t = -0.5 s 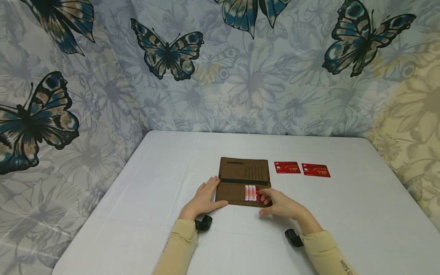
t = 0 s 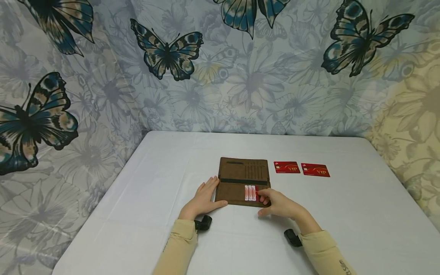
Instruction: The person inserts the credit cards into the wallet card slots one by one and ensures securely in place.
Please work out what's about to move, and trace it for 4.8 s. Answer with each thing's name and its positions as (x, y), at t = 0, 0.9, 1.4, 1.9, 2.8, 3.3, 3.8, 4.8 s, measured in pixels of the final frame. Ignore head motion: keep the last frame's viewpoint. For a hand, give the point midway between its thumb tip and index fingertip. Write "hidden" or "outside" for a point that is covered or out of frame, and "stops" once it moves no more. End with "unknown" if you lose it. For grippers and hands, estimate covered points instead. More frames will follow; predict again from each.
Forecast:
right hand: (263, 205) (267, 203) (283, 191) (293, 166) (297, 160) (297, 165) (297, 166) (297, 169)

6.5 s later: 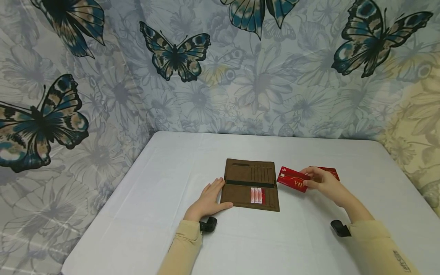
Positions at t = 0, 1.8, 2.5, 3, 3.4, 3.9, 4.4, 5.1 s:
red VIP card: (293, 180) (281, 194) (281, 200) (279, 198) (277, 197) (274, 197) stops
right hand: (308, 178) (293, 191) (293, 197) (289, 193) (287, 192) (283, 193) (282, 192) (278, 192)

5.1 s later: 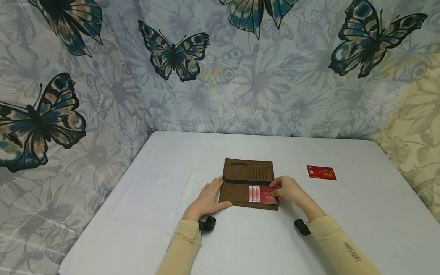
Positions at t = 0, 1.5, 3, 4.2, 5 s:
right hand: (276, 192) (272, 191) (271, 189) (277, 202) (275, 203)

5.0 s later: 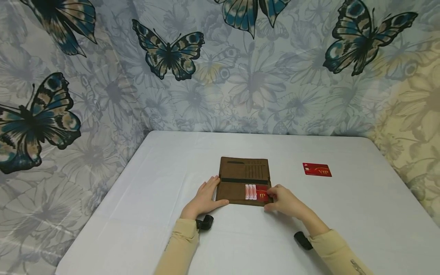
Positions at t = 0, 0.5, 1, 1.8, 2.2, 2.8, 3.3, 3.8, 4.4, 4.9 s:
right hand: (271, 201) (271, 201) (270, 202) (268, 203) (267, 203) (267, 203) (268, 203) (268, 203) (268, 201) (281, 191)

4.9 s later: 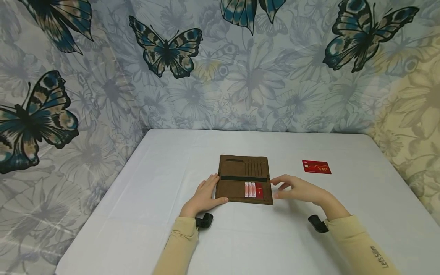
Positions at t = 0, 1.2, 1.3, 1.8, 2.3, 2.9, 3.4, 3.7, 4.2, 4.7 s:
right hand: (280, 189) (330, 162) (331, 162) (333, 165) stops

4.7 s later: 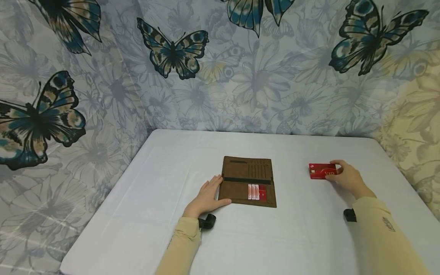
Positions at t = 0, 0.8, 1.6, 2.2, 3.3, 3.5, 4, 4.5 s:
red VIP card: (323, 171) (322, 173) (311, 174) (293, 174) (282, 185) (281, 187) (281, 193) (281, 195)
right hand: (335, 171) (338, 172) (328, 171) (311, 173) (296, 185) (294, 186) (295, 189) (294, 191)

